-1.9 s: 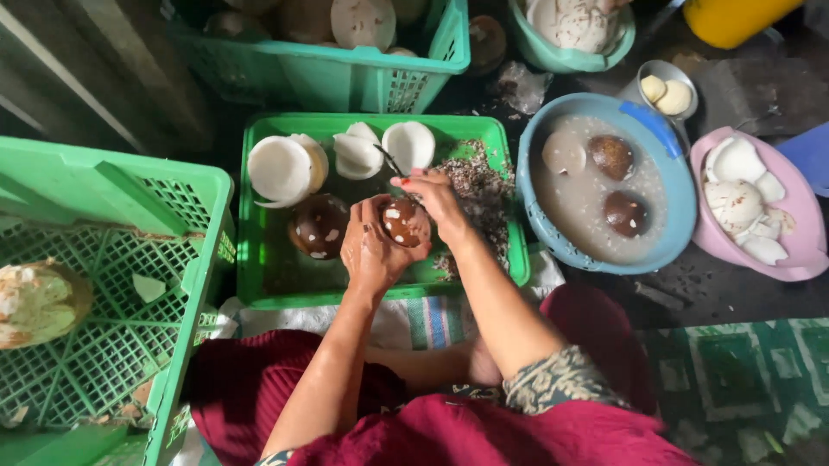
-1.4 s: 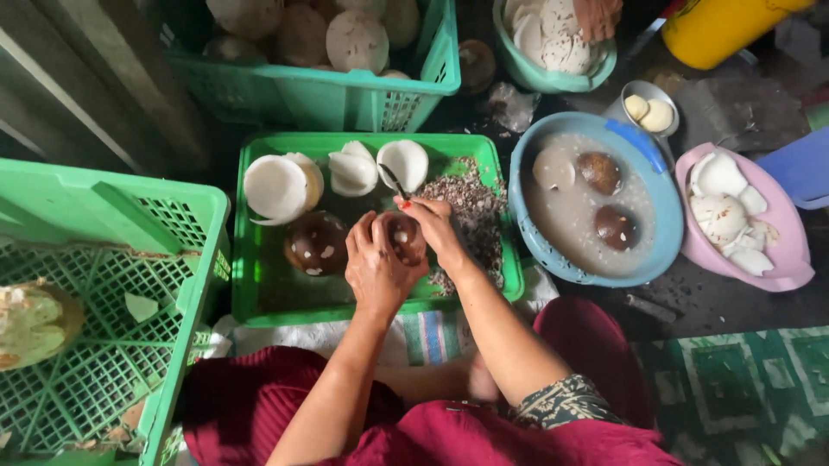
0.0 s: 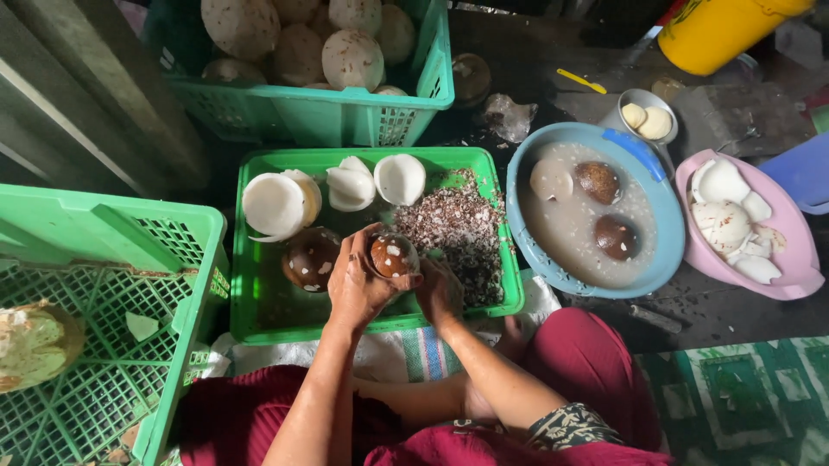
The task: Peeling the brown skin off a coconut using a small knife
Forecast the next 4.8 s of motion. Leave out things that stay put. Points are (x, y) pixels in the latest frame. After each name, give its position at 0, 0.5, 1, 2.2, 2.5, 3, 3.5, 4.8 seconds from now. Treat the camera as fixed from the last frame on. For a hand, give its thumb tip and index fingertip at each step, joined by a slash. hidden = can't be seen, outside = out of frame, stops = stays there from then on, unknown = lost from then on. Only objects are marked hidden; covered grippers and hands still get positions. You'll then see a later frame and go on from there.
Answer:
right hand: (415, 272)/(411, 271) (412, 273)/(411, 273) (406, 272)/(407, 273) (390, 229)/(401, 205) (390, 230)/(389, 236) (425, 271)/(426, 264) (420, 274)/(420, 269) (424, 272)/(422, 274)

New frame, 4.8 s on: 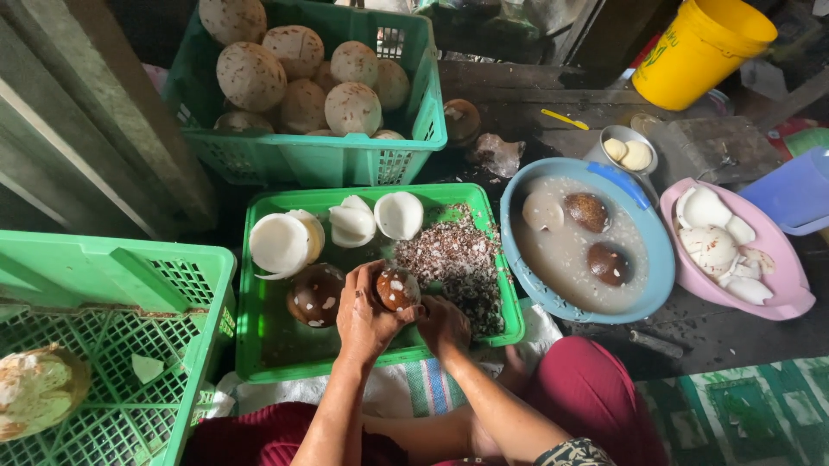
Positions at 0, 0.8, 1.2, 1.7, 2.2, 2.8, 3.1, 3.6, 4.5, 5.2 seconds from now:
brown coconut: (396, 289) (399, 294) (402, 296) (405, 297) (381, 293) (379, 297) (380, 296) (387, 304) (373, 306) (383, 302)
small dark peeling knife: hidden hidden hidden hidden (535, 280) (369, 243) (373, 248) (389, 258) hidden (384, 248)
left hand: (422, 313)/(384, 263) (429, 322)/(387, 267) (423, 317)/(386, 270) (431, 323)/(393, 274) (413, 315)/(364, 270) (409, 320)/(362, 275) (408, 319)/(365, 278) (412, 336)/(376, 280) (399, 316)/(368, 284) (412, 331)/(371, 276)
right hand: (418, 308)/(417, 310) (478, 279)/(467, 283) (764, 307)/(775, 303) (723, 316)/(723, 317) (530, 258)/(527, 245) (379, 257)/(374, 258) (374, 260)/(377, 245) (389, 268)/(391, 270) (369, 303)/(367, 299) (383, 264)/(377, 261)

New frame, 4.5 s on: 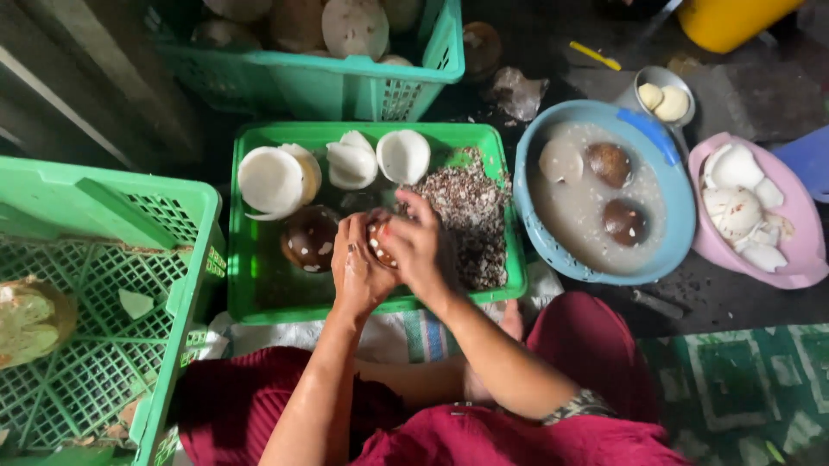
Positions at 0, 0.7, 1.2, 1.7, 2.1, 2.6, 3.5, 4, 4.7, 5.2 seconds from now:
brown coconut: (383, 239) (395, 236) (393, 235) (379, 229) (397, 236) (399, 241) (399, 236) (389, 229) (399, 230) (406, 232)
small dark peeling knife: hidden (398, 178) (385, 193) (372, 210) (407, 209) (401, 187) (397, 177) (397, 182) (398, 190) (431, 241)
left hand: (410, 252)/(379, 215) (424, 269)/(384, 207) (427, 261)/(369, 193) (416, 254)/(379, 205) (429, 270)/(385, 209) (427, 270)/(387, 217) (426, 243)/(384, 207) (423, 250)/(386, 206) (430, 255)/(391, 205) (436, 258)/(391, 201)
right hand: (380, 236)/(377, 231) (396, 196)/(390, 192) (420, 253)/(422, 244) (389, 237)/(388, 220) (412, 220)/(413, 215) (408, 203)/(401, 200) (402, 191)/(391, 193) (385, 215)/(386, 207) (400, 208)/(396, 207) (431, 248)/(433, 240)

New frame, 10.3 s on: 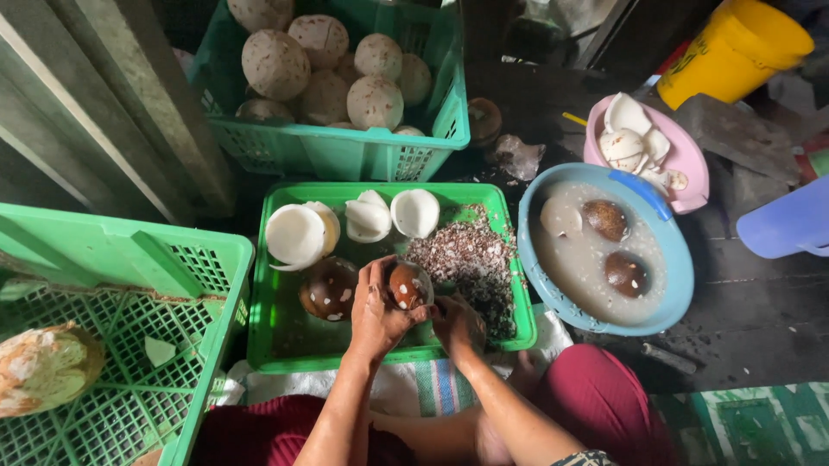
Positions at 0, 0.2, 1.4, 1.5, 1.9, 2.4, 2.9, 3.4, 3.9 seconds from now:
brown coconut: (409, 286) (407, 287) (403, 291) (402, 290) (403, 289) (400, 298) (391, 299) (397, 303) (404, 300)
small dark peeling knife: hidden hidden (392, 239) (402, 249) (389, 236) (395, 246) (380, 264) (379, 268) (382, 253)
left hand: (436, 314)/(397, 256) (434, 313)/(396, 256) (429, 314)/(388, 265) (430, 316)/(388, 263) (425, 320)/(387, 265) (429, 322)/(386, 275) (426, 322)/(383, 272) (430, 329)/(390, 282) (432, 328)/(391, 275)
right hand: (431, 309)/(430, 304) (429, 307)/(428, 301) (398, 254)/(405, 248) (388, 271)/(407, 242) (395, 255)/(391, 254) (403, 262)/(392, 262) (377, 276)/(378, 277) (392, 289)/(390, 276) (384, 274)/(395, 248)

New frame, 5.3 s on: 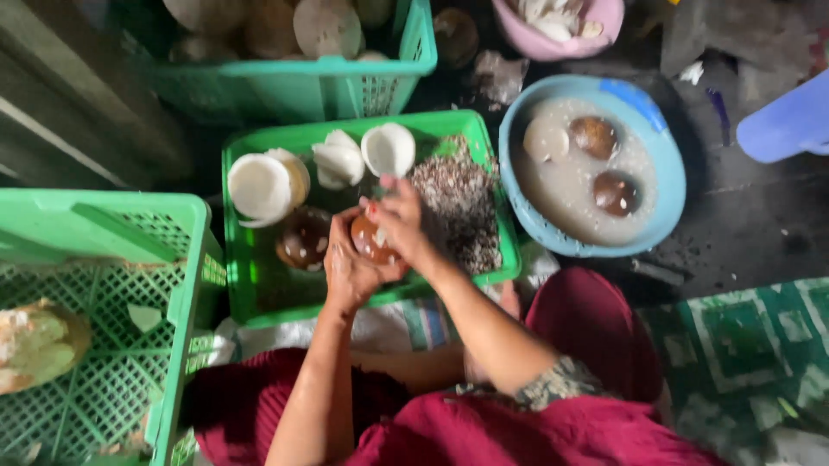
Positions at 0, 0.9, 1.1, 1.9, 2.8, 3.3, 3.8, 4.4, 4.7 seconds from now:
small dark peeling knife: hidden hidden hidden hidden hidden hidden (416, 193) (368, 227) (339, 249)
left hand: (410, 265)/(361, 214) (416, 269)/(367, 215) (414, 268)/(365, 215) (409, 266)/(363, 213) (411, 267)/(358, 212) (406, 272)/(363, 221) (411, 270)/(357, 212) (391, 243)/(364, 218) (391, 259)/(376, 231)
right hand: (368, 201)/(396, 173) (411, 246)/(414, 247) (411, 250)/(414, 249) (412, 251)/(413, 248) (412, 252)/(412, 249) (412, 253)/(413, 251) (418, 211)/(410, 211) (362, 228)/(365, 226) (356, 250)/(348, 240)

